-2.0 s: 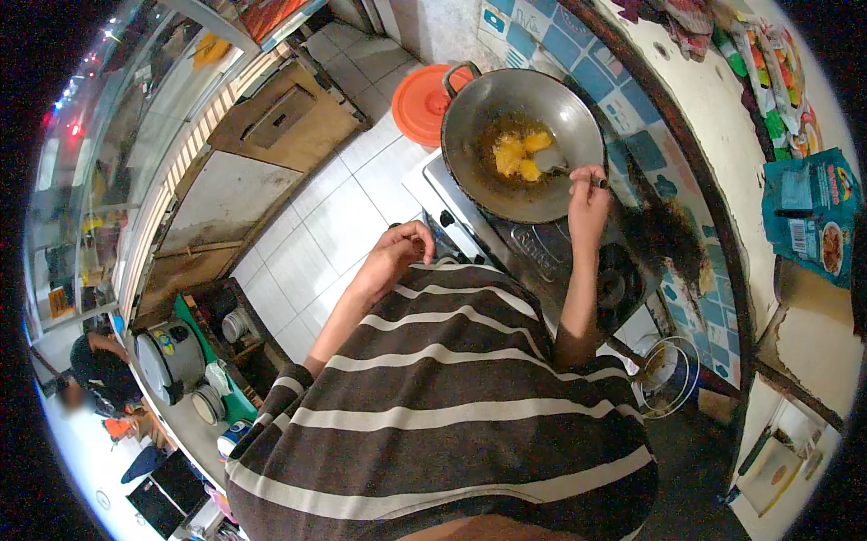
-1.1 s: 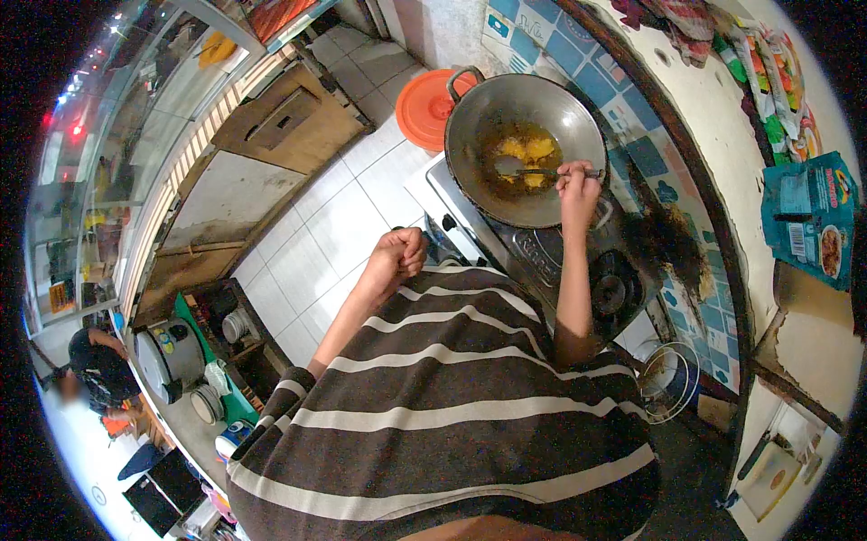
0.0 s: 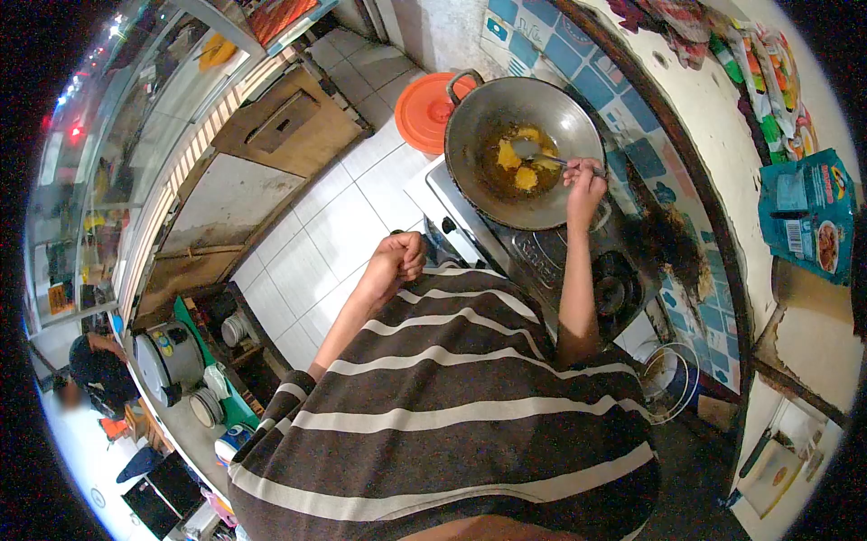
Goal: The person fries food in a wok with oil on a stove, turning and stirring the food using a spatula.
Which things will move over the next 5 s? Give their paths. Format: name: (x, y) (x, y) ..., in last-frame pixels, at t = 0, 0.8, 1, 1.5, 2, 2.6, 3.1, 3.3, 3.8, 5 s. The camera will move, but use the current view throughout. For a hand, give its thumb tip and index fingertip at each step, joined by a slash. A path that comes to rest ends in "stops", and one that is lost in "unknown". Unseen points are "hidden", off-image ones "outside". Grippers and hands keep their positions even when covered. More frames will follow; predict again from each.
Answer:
metal spatula: (539, 156) (563, 164) (559, 173) (566, 172) (565, 185) (559, 177) (564, 177) (563, 190) (557, 191) (554, 172)
yellow fried nugget: (547, 160) (541, 166) (540, 167) (538, 169) (523, 171) stops
right hand: (584, 160)/(575, 165) (579, 174)/(574, 181) (577, 179)/(572, 187) (575, 181)/(573, 186) (583, 178)/(579, 187) (587, 178)/(581, 187) (589, 182)/(584, 190) (585, 182)/(581, 188) (583, 189)/(579, 196) (575, 181)/(568, 190)

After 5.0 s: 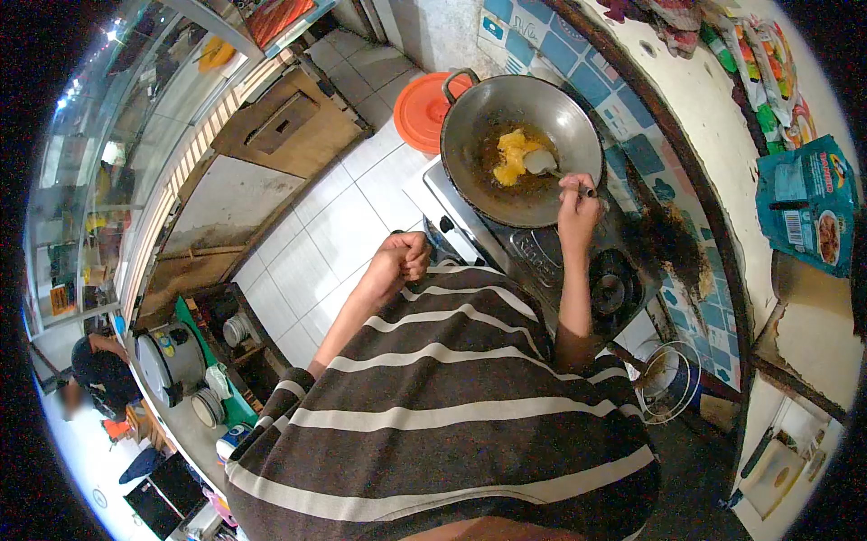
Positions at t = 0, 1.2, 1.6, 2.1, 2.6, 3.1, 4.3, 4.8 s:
metal spatula: (550, 169) (566, 170) (562, 170) (536, 159) (542, 173) (550, 178) (541, 170) (521, 165)
yellow fried nugget: (519, 162) (532, 179) stops
left hand: (419, 258)/(405, 260) (417, 261)/(404, 262) (417, 261)/(403, 262) (421, 263)/(408, 266) (422, 266)/(410, 270) (421, 264)/(409, 266) (392, 262)/(379, 263) (367, 252)/(355, 258)
right hand: (571, 178)/(564, 186) (578, 175)/(573, 182) (570, 180)/(567, 185) (590, 187)/(574, 204) (583, 196)/(563, 204) (589, 211)/(570, 214) (557, 212)/(549, 220) (544, 206)/(540, 215)

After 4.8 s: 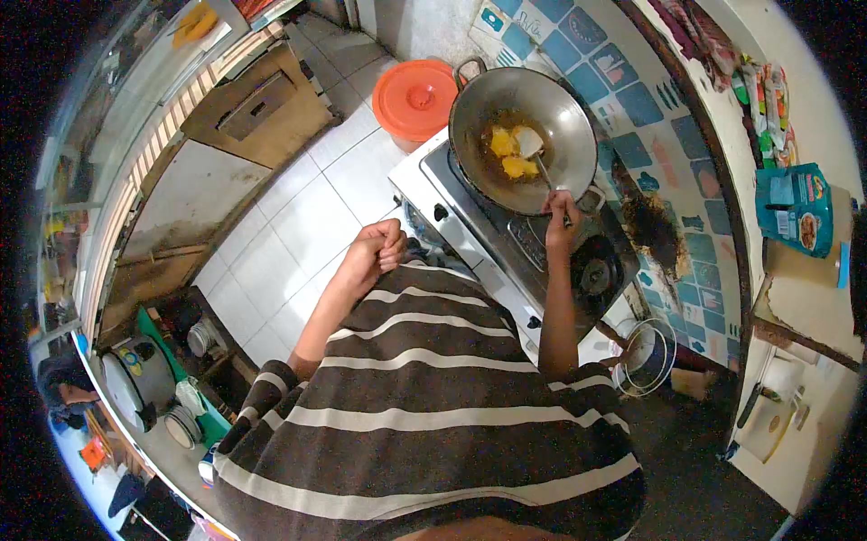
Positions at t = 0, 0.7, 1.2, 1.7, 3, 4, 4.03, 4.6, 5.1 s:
metal spatula: (536, 156) (534, 159) (553, 154) (563, 161) (555, 175) (558, 190) stops
yellow fried nugget: (528, 168) (526, 160) (523, 153) (536, 150) stops
left hand: (397, 241)/(385, 247) (435, 235)/(452, 257) (445, 229)/(458, 254) (453, 216)/(457, 238) (457, 215)/(461, 238) (488, 229)/(474, 278) (489, 233)/(476, 282) (498, 271)/(491, 317) (497, 272)/(491, 316)
right hand: (559, 195)/(553, 204) (564, 196)/(553, 204) (582, 192)/(569, 198) (581, 192)/(572, 200) (582, 185)/(571, 192) stops

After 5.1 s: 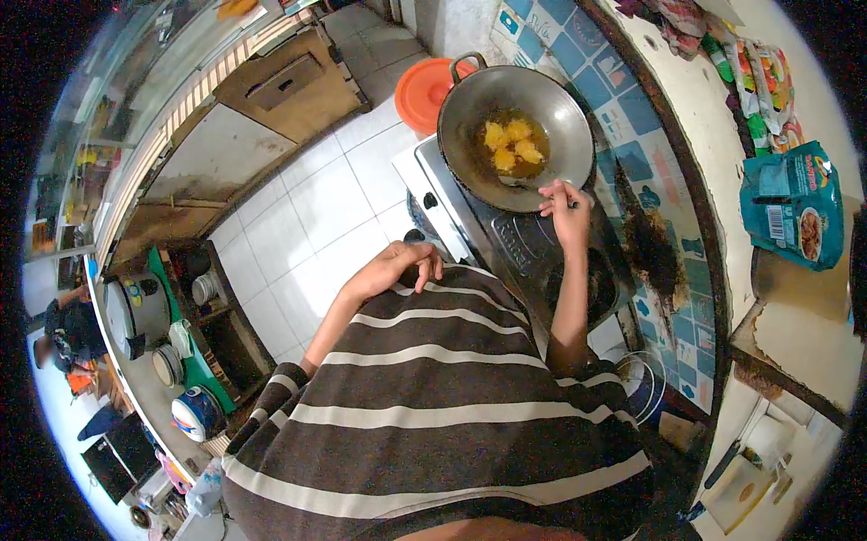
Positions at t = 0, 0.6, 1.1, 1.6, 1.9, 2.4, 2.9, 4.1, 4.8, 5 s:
metal spatula: (526, 187) (551, 180) (546, 154) (537, 146) (539, 149) (528, 145) (539, 140) (531, 133) (522, 137) (520, 136)
yellow fried nugget: (518, 130) (518, 130) (518, 130) (518, 130) (518, 130) (497, 114) (477, 114) stops
yellow fried nugget: (528, 151) (528, 151) (528, 151) (528, 151) (528, 151) (528, 151) hidden (509, 120) (490, 117) (486, 113)
left hand: (428, 242)/(419, 288) (428, 231)/(417, 277) (429, 227)/(418, 274) (423, 223)/(416, 269) (423, 221)/(414, 268) (418, 225)/(411, 271) (413, 211)/(402, 256) (423, 198)/(412, 243) (408, 202)/(400, 246) (408, 198)/(399, 243)
right hand: (557, 180)/(545, 187) (567, 178)/(561, 190) (559, 165)/(554, 177) (551, 156)/(547, 170) (544, 156)/(543, 159) (551, 155)/(541, 164) (560, 159)/(555, 162) stops

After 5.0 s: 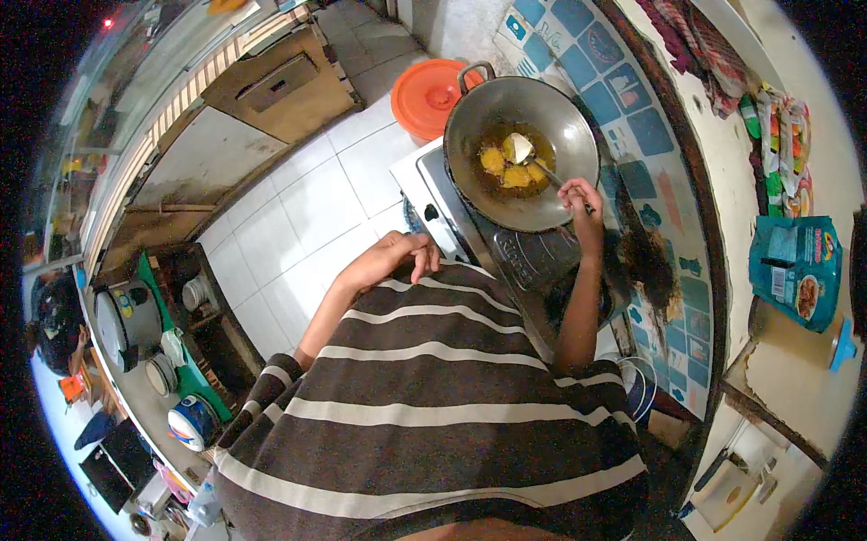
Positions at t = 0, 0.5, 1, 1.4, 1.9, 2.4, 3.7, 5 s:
metal spatula: (534, 160) (530, 171) (529, 173) (528, 184) (528, 179) (531, 189) (546, 173) (555, 178)
yellow fried nugget: (515, 176) (489, 164) (491, 168) (491, 168) (491, 168) (506, 173) (521, 163) (521, 163)
yellow fried nugget: (535, 172) (535, 172) (535, 172) (535, 172) (535, 172) (535, 172) hidden (539, 150)
yellow fried nugget: (509, 145) (538, 137) stops
left hand: (426, 233)/(416, 279) (427, 230)/(414, 275) (431, 231)/(418, 276) (430, 229)/(418, 275) (432, 229)/(418, 273) (432, 226)/(417, 272) (449, 219)/(428, 261) (450, 216)/(433, 259)
right hand: (571, 191)/(566, 191) (580, 204)/(575, 207) (579, 214)/(575, 217) (573, 220)/(570, 221) (583, 198)/(575, 202) (588, 199)/(582, 203) (556, 193)/(545, 193) (568, 204)/(557, 206)

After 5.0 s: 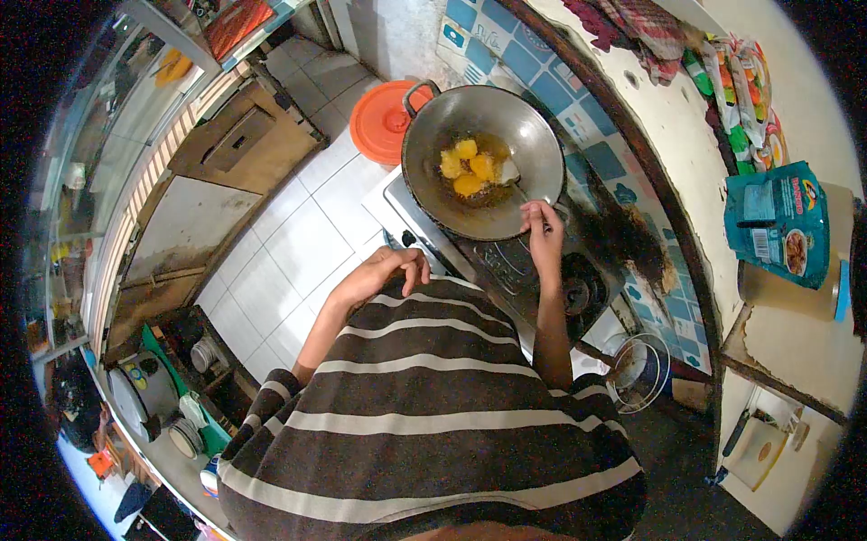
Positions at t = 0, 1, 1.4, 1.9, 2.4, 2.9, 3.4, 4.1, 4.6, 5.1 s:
metal spatula: (515, 183) (519, 185) (539, 184) (505, 177) (500, 186) (496, 177) (498, 168) (493, 151) (509, 172) (497, 175)
right hand: (532, 206)/(523, 210) (555, 222)/(543, 213) (543, 228)/(539, 218) (538, 223)/(527, 216) (535, 204)/(521, 210) (543, 191)/(523, 194) (536, 183)/(519, 187) (543, 173)/(526, 176) (537, 204)/(527, 205) (517, 215)/(512, 213)

